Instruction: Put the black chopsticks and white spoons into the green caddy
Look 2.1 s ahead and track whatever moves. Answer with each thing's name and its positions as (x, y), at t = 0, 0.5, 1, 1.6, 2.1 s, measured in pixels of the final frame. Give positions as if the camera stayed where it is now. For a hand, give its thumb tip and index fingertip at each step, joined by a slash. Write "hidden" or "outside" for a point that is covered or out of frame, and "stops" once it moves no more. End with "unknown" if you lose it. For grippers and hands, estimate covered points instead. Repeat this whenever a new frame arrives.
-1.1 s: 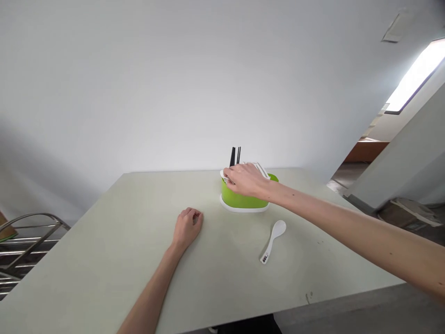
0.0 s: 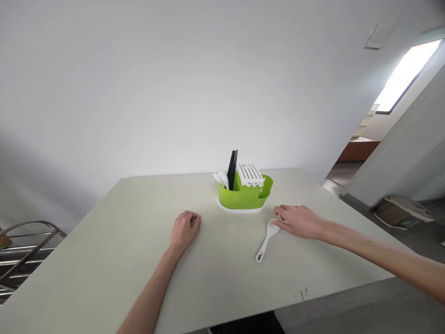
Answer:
white plastic spoon: (267, 238) (263, 241) (239, 180) (228, 183) (228, 187)
right hand: (273, 220)/(278, 222) (259, 225)/(262, 227) (247, 165)/(247, 167) (235, 178)/(234, 181) (230, 186)/(231, 188)

